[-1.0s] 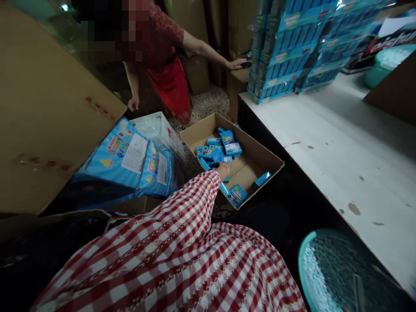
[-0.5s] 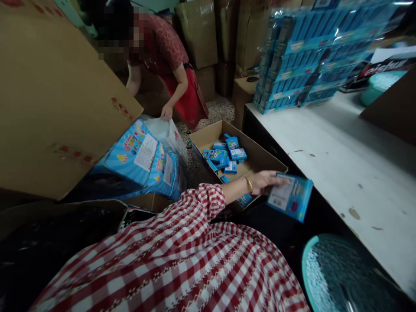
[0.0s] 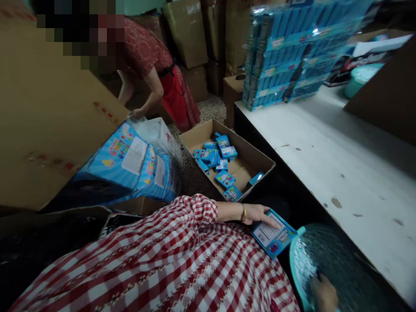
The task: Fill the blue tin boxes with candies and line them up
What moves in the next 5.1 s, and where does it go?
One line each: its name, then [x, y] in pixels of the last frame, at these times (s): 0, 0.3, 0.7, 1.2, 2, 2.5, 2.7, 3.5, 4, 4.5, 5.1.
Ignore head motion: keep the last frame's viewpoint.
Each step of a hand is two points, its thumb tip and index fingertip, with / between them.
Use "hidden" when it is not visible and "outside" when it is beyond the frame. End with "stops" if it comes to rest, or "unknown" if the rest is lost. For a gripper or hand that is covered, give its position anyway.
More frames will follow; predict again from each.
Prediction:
blue tin box: [273, 233] [290, 233] [329, 247] [334, 268] [324, 235] [336, 263] [336, 262] [322, 232] [335, 262] [331, 251] [321, 231]
narrow metal scoop: hidden [317, 268] [372, 298] [370, 297] [331, 277] [373, 298] [373, 292] [326, 269] [368, 294] [379, 309] [332, 270]
left hand: [281, 229]/[278, 221] [300, 234]/[292, 222] [329, 257]/[330, 243] [330, 273]/[340, 267] [324, 244]/[323, 231] [331, 267]/[340, 259] [329, 266]/[337, 258] [321, 241]/[319, 227] [328, 264]/[337, 257] [327, 258]/[331, 247] [322, 240]/[321, 227]

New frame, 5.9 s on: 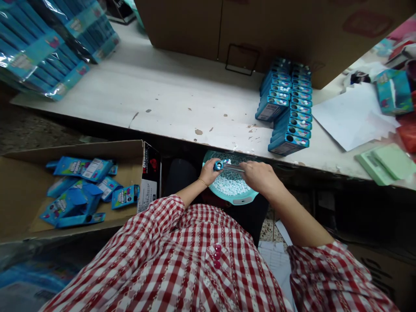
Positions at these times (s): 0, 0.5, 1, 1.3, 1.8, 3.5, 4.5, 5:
blue tin box: [222, 165] [213, 163] [219, 165] [223, 166] [223, 168] [265, 119] stops
blue tin box: [125, 196] [125, 196] [125, 196] [125, 196] [125, 196] [111, 196] [183, 190] [211, 167]
narrow metal scoop: [236, 168] [226, 173] [239, 170] [234, 169] [242, 166] [243, 150] [239, 163] [238, 169]
left hand: [222, 170]/[221, 162] [214, 167]/[212, 159] [219, 170]/[217, 162] [222, 172]/[222, 164] [223, 174]/[223, 166] [126, 188]/[118, 184] [178, 187]/[201, 181] [212, 173]/[212, 164]
right hand: [244, 171]/[243, 170] [227, 177]/[226, 174] [244, 178]/[241, 172] [239, 172]/[238, 168] [250, 172]/[248, 166] [243, 167]/[243, 158] unknown

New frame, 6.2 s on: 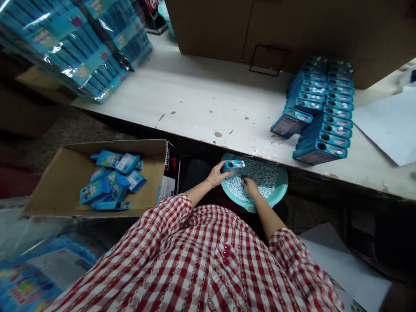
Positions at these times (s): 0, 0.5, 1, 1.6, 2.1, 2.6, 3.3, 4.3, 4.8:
blue tin box: [233, 166] [231, 165] [239, 171] [224, 160] [238, 169] [239, 169] [226, 159] [236, 170] [231, 166]
narrow metal scoop: [243, 180] [257, 178] [251, 174] [239, 180] [255, 176] [259, 175] hidden [263, 176] [242, 182]
left hand: [231, 173]/[230, 163] [230, 171]/[229, 161] [235, 177]/[240, 167] [224, 167]/[221, 158] [234, 175]/[239, 166] [234, 175]/[237, 166] [226, 167]/[223, 158] [233, 176]/[236, 167] [229, 173]/[229, 164]
right hand: [241, 183]/[238, 180] [265, 187]/[260, 180] [262, 179]/[259, 176] [242, 183]/[238, 179] [265, 183]/[259, 176] [273, 181]/[267, 175] unknown

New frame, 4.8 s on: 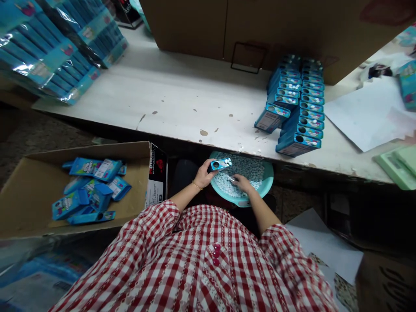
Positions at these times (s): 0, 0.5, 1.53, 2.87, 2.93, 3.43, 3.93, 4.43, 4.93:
blue tin box: [220, 164] [229, 169] [226, 165] [266, 126] stops
blue tin box: hidden hidden hidden [148, 204] [147, 202] [175, 182] [195, 177] [221, 168] [217, 165]
narrow metal scoop: [231, 179] [239, 176] [229, 158] [239, 165] [240, 170] [242, 180] [230, 174] [242, 177] [249, 173]
left hand: [217, 171]/[217, 162] [222, 175]/[228, 167] [227, 171]/[227, 154] unknown
right hand: [235, 181]/[232, 179] [251, 183]/[247, 177] [240, 168]/[233, 154] [246, 174]/[246, 169] [247, 177]/[246, 172] [251, 184]/[246, 182] [235, 178]/[232, 173] [252, 183]/[247, 177] [260, 180]/[257, 174]

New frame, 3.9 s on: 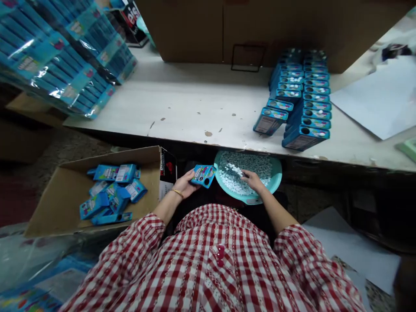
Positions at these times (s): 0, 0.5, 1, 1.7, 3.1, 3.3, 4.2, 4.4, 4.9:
blue tin box: [203, 176] [228, 166] [224, 164] [217, 162] [216, 162] [216, 162] [226, 164] [223, 162] [218, 164]
narrow metal scoop: [238, 172] [249, 173] [256, 169] [243, 169] hidden [238, 169] [248, 169] [255, 170] [238, 178]
left hand: [196, 172]/[197, 167] [220, 166]/[221, 164] [215, 164]/[215, 159] [210, 164]/[211, 160] [208, 164]/[209, 161] [209, 163]/[210, 161] [217, 165]/[217, 162] [216, 165]/[218, 162] [209, 164]/[212, 161]
right hand: [242, 176]/[240, 171] [260, 179]/[254, 173] [268, 176]/[265, 170] [250, 178]/[247, 172] unknown

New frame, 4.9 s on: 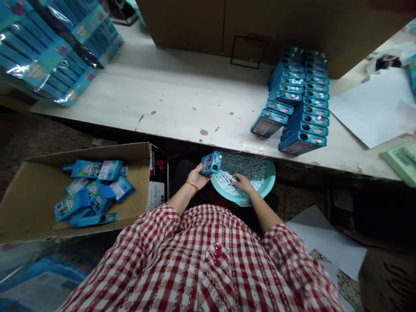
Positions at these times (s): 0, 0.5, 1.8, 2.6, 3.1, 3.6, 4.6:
blue tin box: [211, 163] [217, 163] [222, 169] [271, 133] stops
blue tin box: [110, 170] [110, 170] [110, 170] [110, 170] [110, 170] [95, 162] [195, 213]
narrow metal scoop: [231, 179] [250, 172] [239, 168] [253, 142] [244, 166] [238, 177] [232, 175]
left hand: [202, 164]/[205, 161] [214, 167]/[219, 166] [216, 166]/[218, 165] [146, 160]/[144, 156] [118, 172]/[103, 170] [102, 166]/[97, 158] [185, 233]/[203, 201]
right hand: [234, 181]/[232, 178] [261, 183]/[258, 175] [248, 178]/[243, 168] [263, 153]/[258, 144] [245, 179]/[247, 170] [238, 188]/[241, 183] [233, 177]/[232, 174]

